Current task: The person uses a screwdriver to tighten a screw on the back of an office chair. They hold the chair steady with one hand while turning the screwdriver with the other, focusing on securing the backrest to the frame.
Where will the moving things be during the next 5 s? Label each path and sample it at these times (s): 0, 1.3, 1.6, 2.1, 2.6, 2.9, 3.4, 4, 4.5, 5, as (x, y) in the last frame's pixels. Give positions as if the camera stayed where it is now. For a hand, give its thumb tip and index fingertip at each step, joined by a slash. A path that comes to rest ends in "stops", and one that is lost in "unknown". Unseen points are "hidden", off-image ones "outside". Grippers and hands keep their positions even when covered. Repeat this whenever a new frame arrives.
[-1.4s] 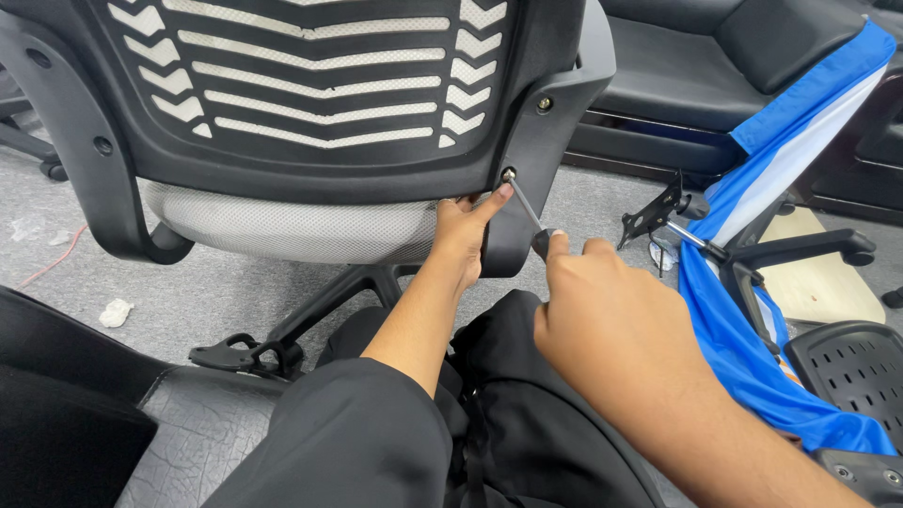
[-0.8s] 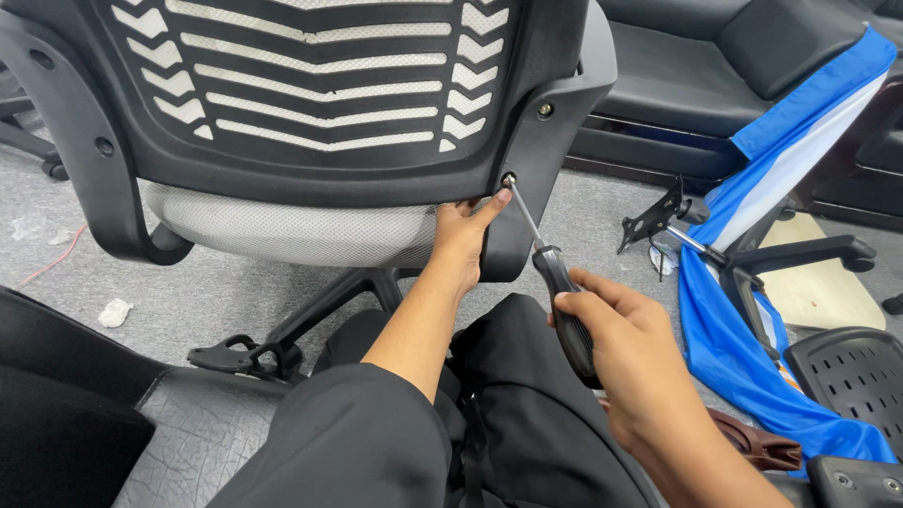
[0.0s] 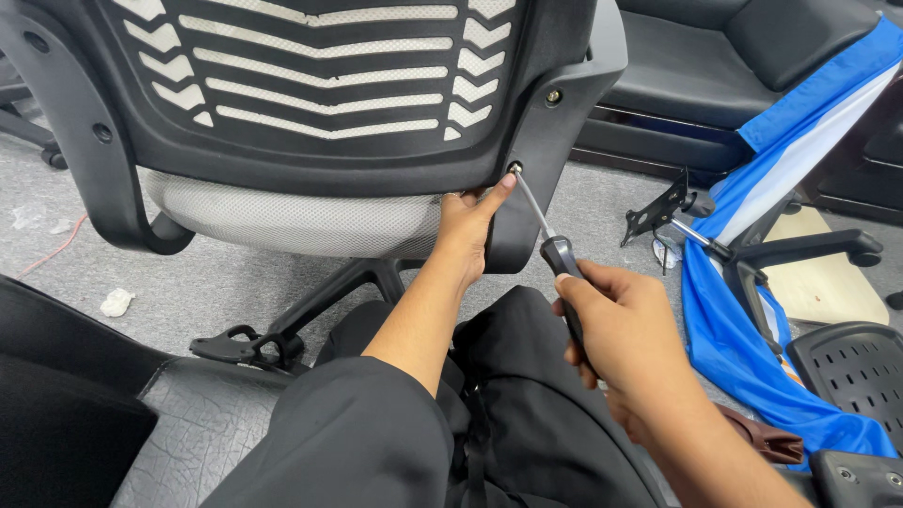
black-handled screwdriver: (556, 250) (536, 256) (533, 257) (543, 255) (559, 237) (558, 234) (571, 255) (564, 247) (557, 240) (560, 227)
right hand: (558, 273)/(551, 293) (528, 299)/(542, 266) (522, 299)/(540, 267) (548, 285)/(561, 255) (574, 287)/(574, 252) (575, 278)/(567, 235) (587, 298)/(599, 267) (576, 285)/(591, 255) (574, 274)/(572, 260) (567, 265)/(570, 224)

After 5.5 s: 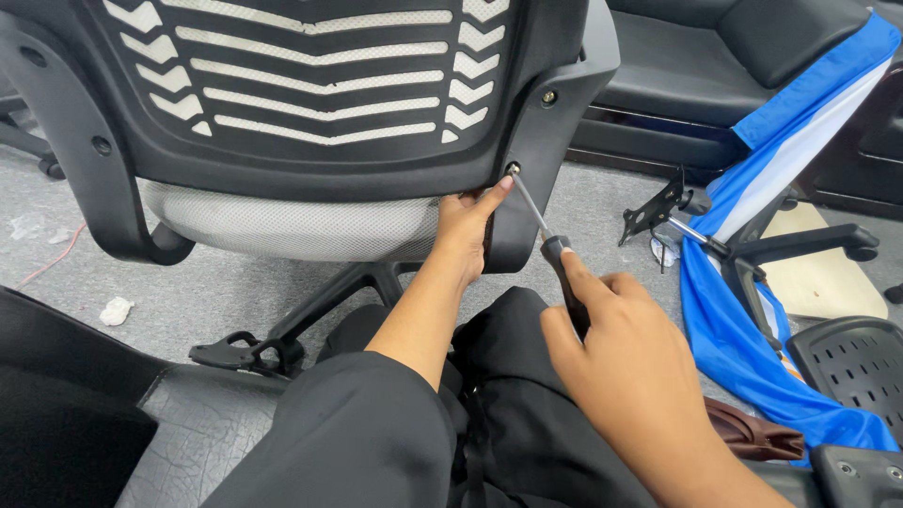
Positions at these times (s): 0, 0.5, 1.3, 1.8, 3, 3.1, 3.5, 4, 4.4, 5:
black-handled screwdriver: (555, 248) (542, 253) (548, 249) (553, 245) (565, 248) (563, 248) (566, 248) (635, 166) (568, 119) (565, 120)
left hand: (512, 180)/(506, 174) (509, 181)/(497, 173) (512, 181)/(499, 176) (513, 183)/(504, 175) (511, 179)/(504, 174) (510, 179)/(504, 178) (491, 164)/(503, 183) (470, 163)/(485, 176) (477, 168)/(480, 173) (473, 172)/(477, 175)
right hand: (555, 311)/(569, 256) (539, 301)/(537, 286) (552, 309)/(570, 264) (572, 312)/(580, 253) (567, 258)/(560, 281) (566, 271)/(562, 293) (572, 279)/(586, 247) (577, 212)/(612, 190) (509, 172)/(560, 145) (516, 167)/(558, 140)

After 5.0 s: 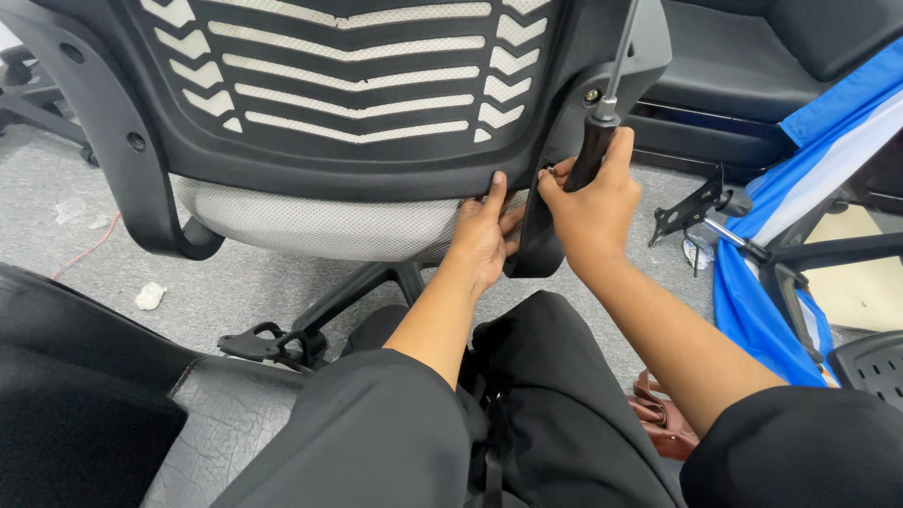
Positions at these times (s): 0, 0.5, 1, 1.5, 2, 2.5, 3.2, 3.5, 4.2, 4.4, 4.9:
black-handled screwdriver: (602, 124) (599, 122) (620, 120) (626, 138) (632, 252) (598, 269) (598, 258) (591, 250) (594, 259) (589, 253) (601, 243)
left hand: (500, 175)/(502, 176) (501, 176)/(505, 176) (501, 176)/(505, 178) (515, 178)/(514, 177) (539, 184)/(541, 178) (538, 182)/(539, 181) (542, 184)/(538, 179) (543, 185)/(539, 181) (541, 179)/(538, 182) (540, 180)/(536, 179) (531, 176)/(539, 182)
right hand: (546, 172)/(594, 145) (544, 169)/(592, 145) (546, 165)/(604, 148) (562, 181)/(606, 167) (633, 300)/(616, 304) (613, 297)/(591, 326) (621, 280)/(594, 279) (604, 283)/(604, 311) (604, 285)/(583, 280) (627, 298)/(592, 279) (646, 272)/(626, 312)

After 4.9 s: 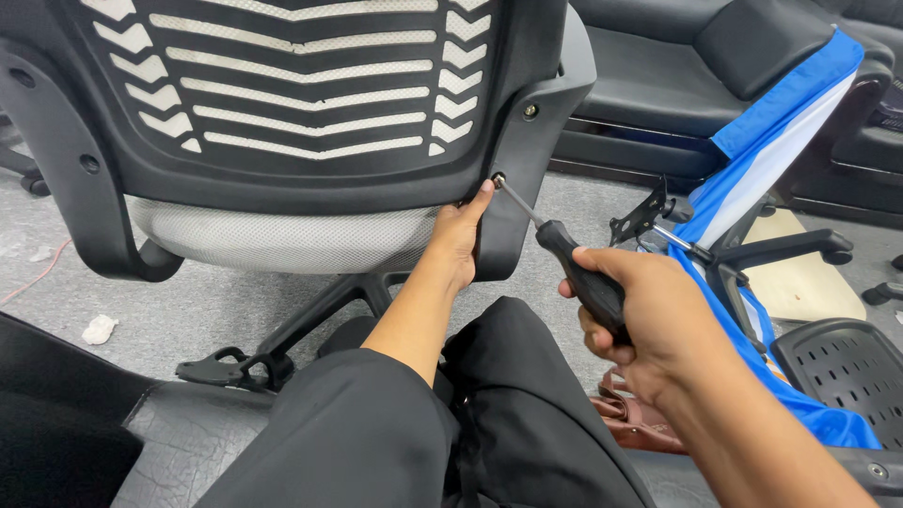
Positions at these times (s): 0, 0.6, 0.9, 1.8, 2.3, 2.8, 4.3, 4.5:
black-handled screwdriver: (552, 234) (544, 238) (546, 248) (529, 255) (528, 256) (523, 247) (548, 246) (545, 246)
right hand: (592, 258)/(577, 294) (560, 286)/(572, 273) (564, 305)/(575, 268) (552, 293)/(531, 297) (542, 290)/(526, 295) (548, 272)/(526, 289) (572, 274)/(555, 285) (571, 274)/(555, 287)

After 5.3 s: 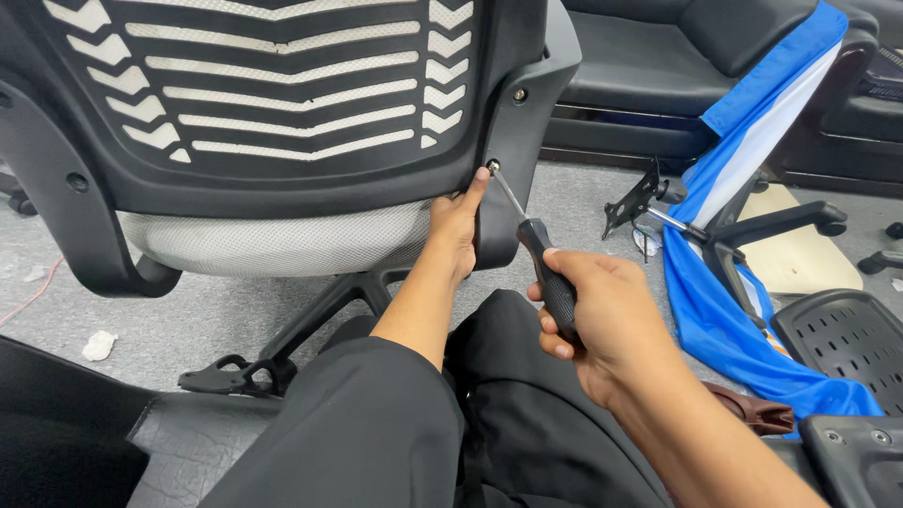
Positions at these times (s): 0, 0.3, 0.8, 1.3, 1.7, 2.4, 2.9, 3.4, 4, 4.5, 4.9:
black-handled screwdriver: (532, 233) (534, 236) (529, 237) (540, 237) (537, 240) (539, 232) (533, 250) (529, 242) (531, 238) (537, 236) (556, 249)
right hand: (555, 253)/(542, 272) (546, 265)/(542, 296) (534, 280)/(553, 272) (566, 263)/(541, 253) (570, 258)/(549, 270) (541, 259)/(542, 260) (537, 294)/(551, 244) (563, 271)/(542, 273) (553, 253)/(548, 271) (545, 267)/(536, 274) (562, 293)/(577, 255)

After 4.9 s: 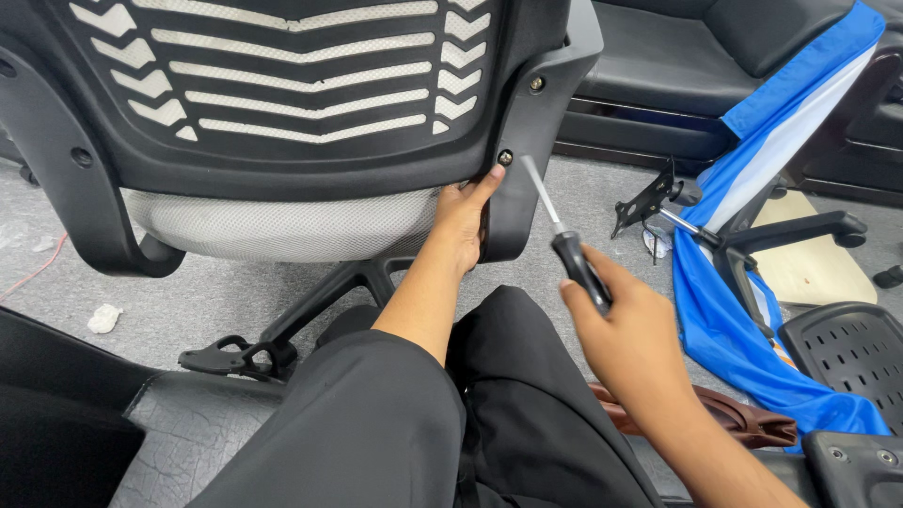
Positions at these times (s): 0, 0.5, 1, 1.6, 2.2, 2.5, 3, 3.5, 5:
black-handled screwdriver: (566, 244) (572, 248) (570, 217) (571, 206) (561, 257) (555, 268) (559, 253) (561, 243) (560, 238)
left hand: (502, 169)/(497, 170) (466, 159)/(473, 165) (490, 171)/(491, 169) (500, 169)/(486, 160) (502, 171)/(489, 162) (501, 168)/(480, 155) (497, 171)/(488, 166) (496, 170)/(485, 164) (501, 179)/(488, 177)
right hand: (570, 288)/(586, 251) (572, 285)/(576, 255) (567, 257)/(561, 249) (566, 248)/(571, 239) (568, 299)/(569, 284) (567, 311)/(566, 293) (570, 300)/(574, 277) (573, 292)/(585, 254) (575, 290)/(584, 244)

